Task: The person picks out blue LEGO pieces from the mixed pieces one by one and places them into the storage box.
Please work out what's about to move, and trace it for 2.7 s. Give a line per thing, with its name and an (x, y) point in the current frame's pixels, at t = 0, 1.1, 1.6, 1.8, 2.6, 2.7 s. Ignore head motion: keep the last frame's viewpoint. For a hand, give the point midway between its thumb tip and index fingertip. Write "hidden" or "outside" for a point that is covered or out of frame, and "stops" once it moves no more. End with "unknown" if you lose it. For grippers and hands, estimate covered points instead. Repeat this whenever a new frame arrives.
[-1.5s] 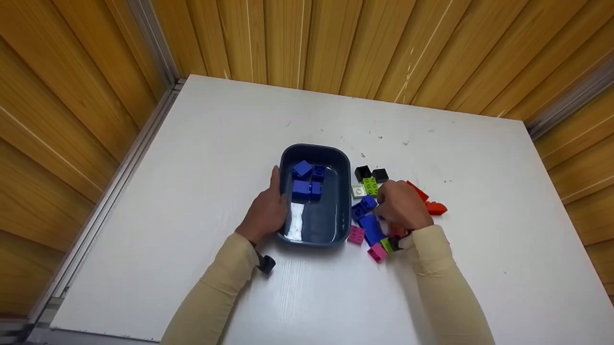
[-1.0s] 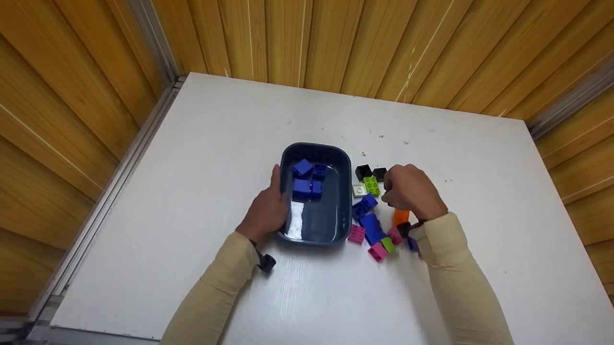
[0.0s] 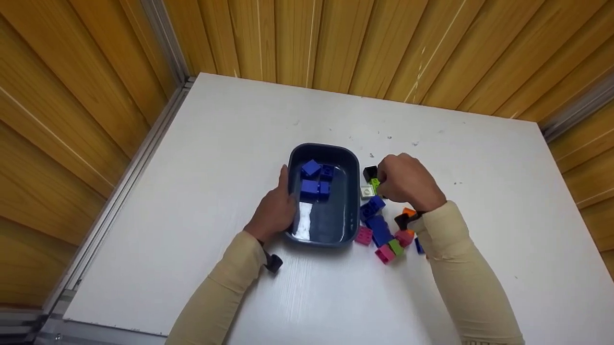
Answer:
right hand: (386, 195) (362, 190) (356, 191) stops

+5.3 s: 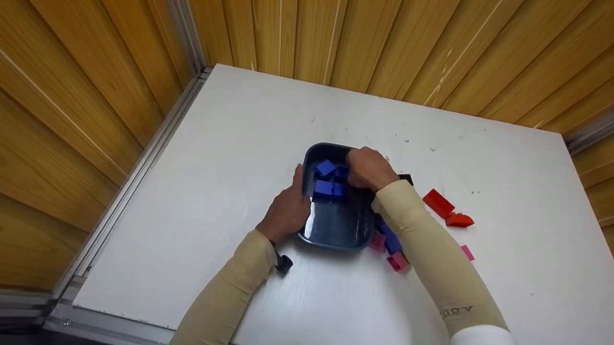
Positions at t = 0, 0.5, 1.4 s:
right hand: (362, 177) (361, 178) (375, 164)

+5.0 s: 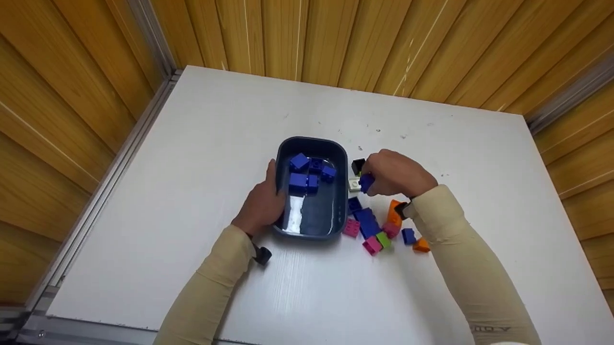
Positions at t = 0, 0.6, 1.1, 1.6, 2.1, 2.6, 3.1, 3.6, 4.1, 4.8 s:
small blue LEGO brick: (366, 182) (354, 176) (342, 174) (336, 172) (331, 172) (326, 176) (325, 182) (325, 185) stops
right hand: (371, 195) (362, 189) (349, 185) (343, 183) (340, 183) (337, 184) (330, 188) (329, 191) (330, 190) (398, 198)

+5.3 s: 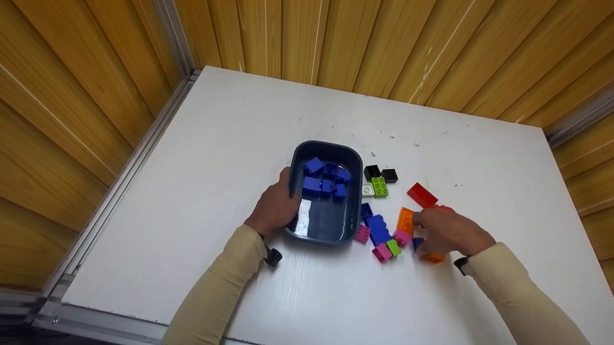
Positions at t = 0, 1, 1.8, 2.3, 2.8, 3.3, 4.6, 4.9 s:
small blue rounded LEGO brick: (418, 244) (420, 236) (425, 226) (414, 220) (410, 217) (404, 215) (356, 204) (336, 203)
right hand: (421, 247) (423, 251) (427, 240) (417, 232) (414, 231) (409, 228) (365, 213) (344, 213)

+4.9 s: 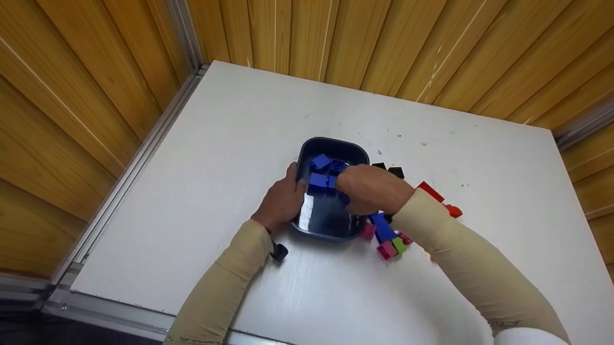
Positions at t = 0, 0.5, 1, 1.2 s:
small blue rounded LEGO brick: (343, 199) (324, 201) hidden hidden
right hand: (351, 209) (333, 206) (323, 207) (323, 206)

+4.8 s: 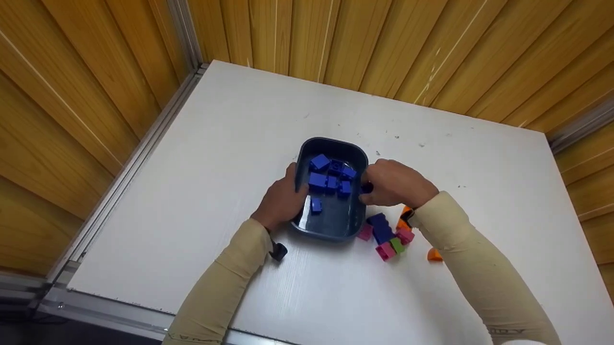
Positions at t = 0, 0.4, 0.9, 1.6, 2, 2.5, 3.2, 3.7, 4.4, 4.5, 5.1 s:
dark blue square LEGO brick: (367, 188) (356, 188) (344, 188) (338, 189) (336, 192) (334, 195) (331, 202) stops
right hand: (370, 202) (360, 200) (349, 201) (340, 202) (340, 201) (339, 204) (336, 209) (365, 191) (374, 226) (375, 226) (374, 234)

